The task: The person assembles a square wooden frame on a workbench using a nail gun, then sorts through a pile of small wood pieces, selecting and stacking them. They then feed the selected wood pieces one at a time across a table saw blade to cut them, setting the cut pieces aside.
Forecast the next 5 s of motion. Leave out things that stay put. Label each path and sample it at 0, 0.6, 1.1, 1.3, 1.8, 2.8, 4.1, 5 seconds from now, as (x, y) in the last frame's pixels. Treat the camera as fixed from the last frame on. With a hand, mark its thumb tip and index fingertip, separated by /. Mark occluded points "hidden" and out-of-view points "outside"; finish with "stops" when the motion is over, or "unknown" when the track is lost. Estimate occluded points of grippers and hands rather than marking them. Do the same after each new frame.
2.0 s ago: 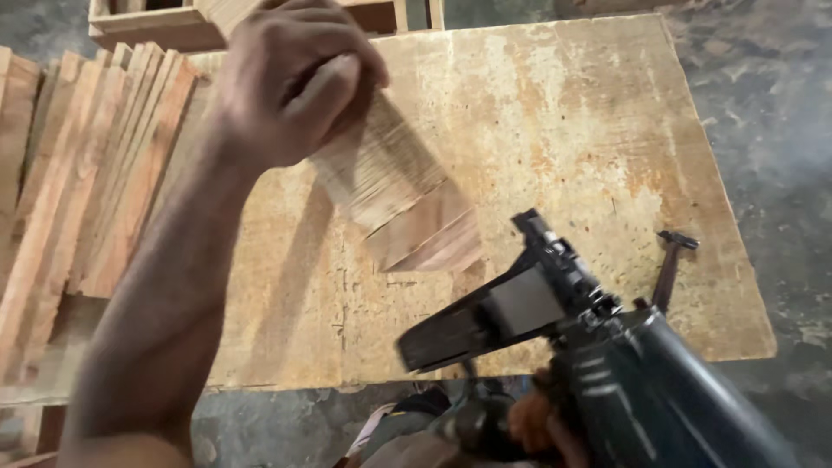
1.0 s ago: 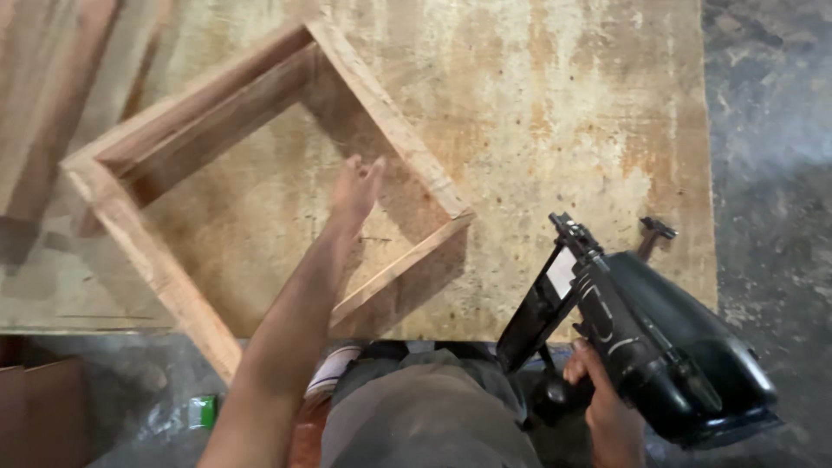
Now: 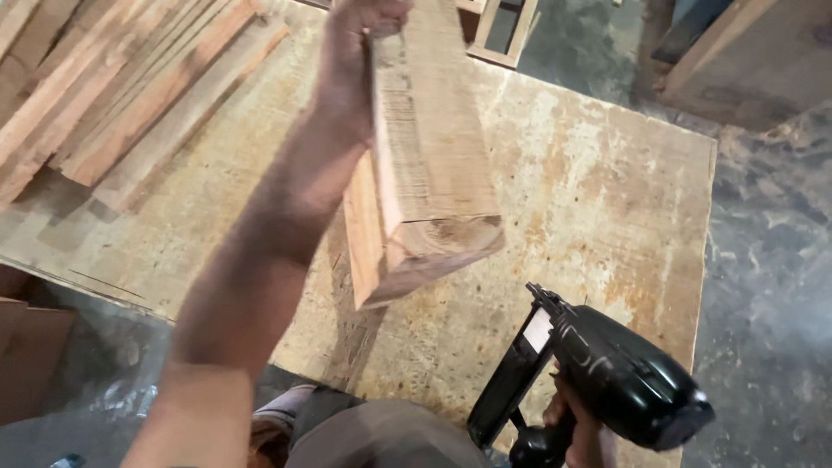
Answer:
square wooden frame: (422, 162) (382, 143) (410, 161) (416, 159) (410, 160) (407, 144) (398, 135) (334, 137)
black nail gun: (585, 377) (565, 428) (501, 461) (501, 457) (537, 446) (507, 458) (499, 434) (499, 320)
left hand: (390, 3)/(412, 17) (382, 6)/(396, 20) (439, 2)/(454, 22) outside/(457, 22) (459, 10)/(463, 30) (398, 1)/(405, 19) outside/(393, 13) outside
right hand: (560, 383)/(556, 369) (520, 443)/(527, 420) outside/(461, 426) outside/(455, 412) (455, 449)/(458, 445) outside/(461, 404) outside/(449, 400) (518, 317)/(510, 322)

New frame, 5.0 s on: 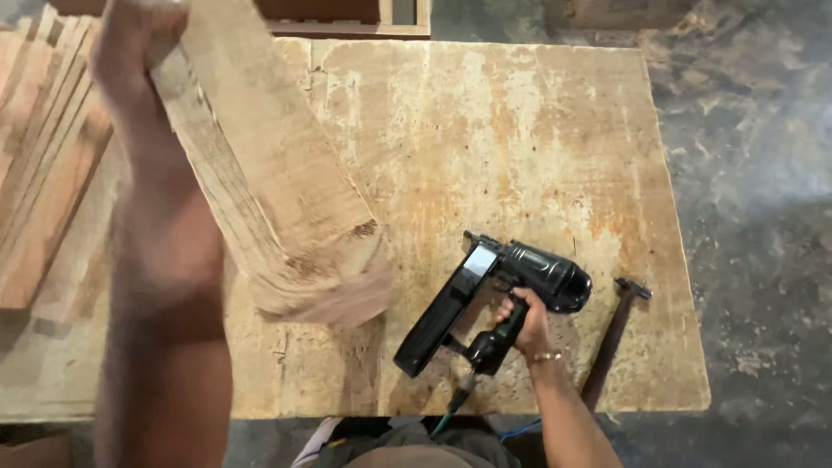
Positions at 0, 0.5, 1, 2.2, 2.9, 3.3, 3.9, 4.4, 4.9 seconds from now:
square wooden frame: (273, 175) (343, 185) (283, 233) (284, 238) (305, 210) (302, 189) (281, 203) (221, 215) outside
black nail gun: (501, 292) (545, 260) stops
left hand: outside (463, 176)/(448, 170) (430, 238)/(418, 230) (168, 361)/(136, 340) (238, 330)/(234, 315) (246, 285)/(240, 263) (234, 331)/(222, 309) (128, 315)/(118, 295) outside
right hand: (518, 283)/(511, 290) (564, 259)/(568, 257) (429, 323)/(437, 295) (430, 325)/(436, 325) (366, 292)/(392, 282) (372, 284)/(395, 264) (400, 287)/(421, 286) (457, 274)/(458, 264) outside

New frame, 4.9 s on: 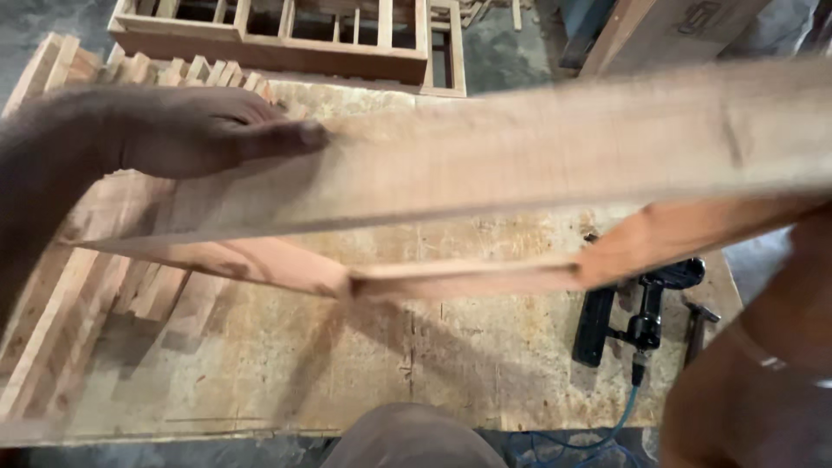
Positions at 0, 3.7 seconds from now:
square wooden frame: (455, 195) (400, 187)
left hand: (311, 142)/(276, 187) (232, 76)/(210, 60)
right hand: (779, 212)/(786, 132) (725, 169)/(686, 114)

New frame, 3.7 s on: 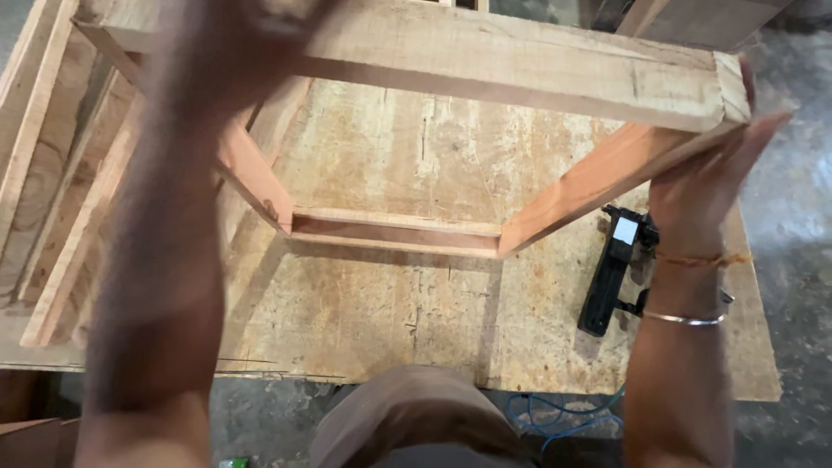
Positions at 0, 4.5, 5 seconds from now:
square wooden frame: (416, 130) (398, 119) (413, 105)
left hand: outside (172, 37)/(129, 31) unknown
right hand: (772, 122)/(735, 62) (724, 63)/(706, 49) (768, 111)/(740, 102)

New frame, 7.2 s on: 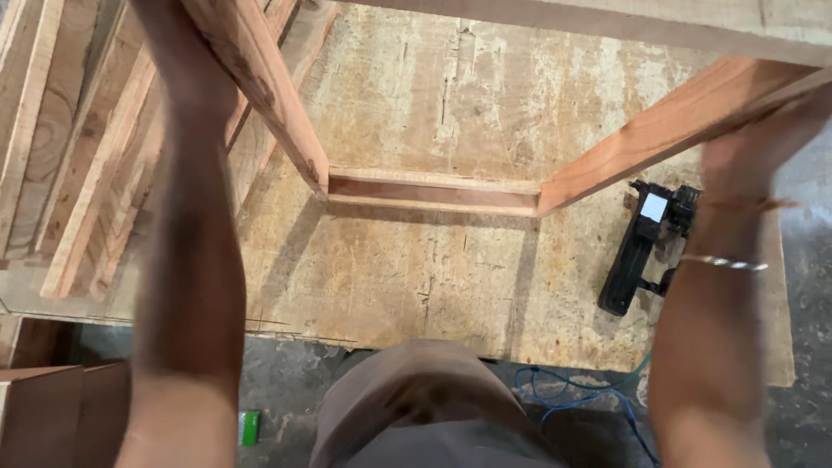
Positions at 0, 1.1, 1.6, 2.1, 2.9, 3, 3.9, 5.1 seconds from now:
square wooden frame: (468, 97) (460, 117) (401, 210) (84, 280) outside outside outside outside
right hand: outside/(800, 36) (593, 184)/(600, 173) (530, 238)/(527, 239) (247, 243)/(266, 230) outside outside outside outside

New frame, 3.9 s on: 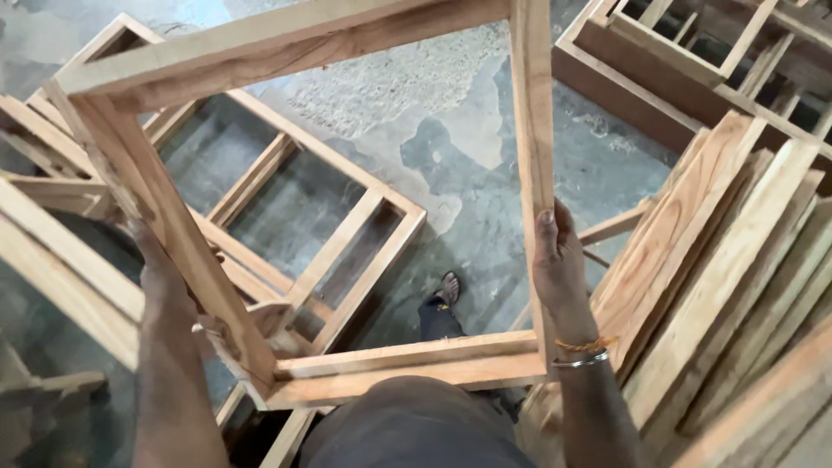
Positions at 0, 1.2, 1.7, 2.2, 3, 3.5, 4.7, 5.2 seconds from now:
square wooden frame: (351, 208) (636, 36) (760, 21) (827, 47) outside outside hidden hidden
left hand: (137, 226)/(198, 232) outside outside outside outside outside outside outside
right hand: (548, 212)/(542, 198) (797, 41)/(766, 68) outside outside outside outside outside outside

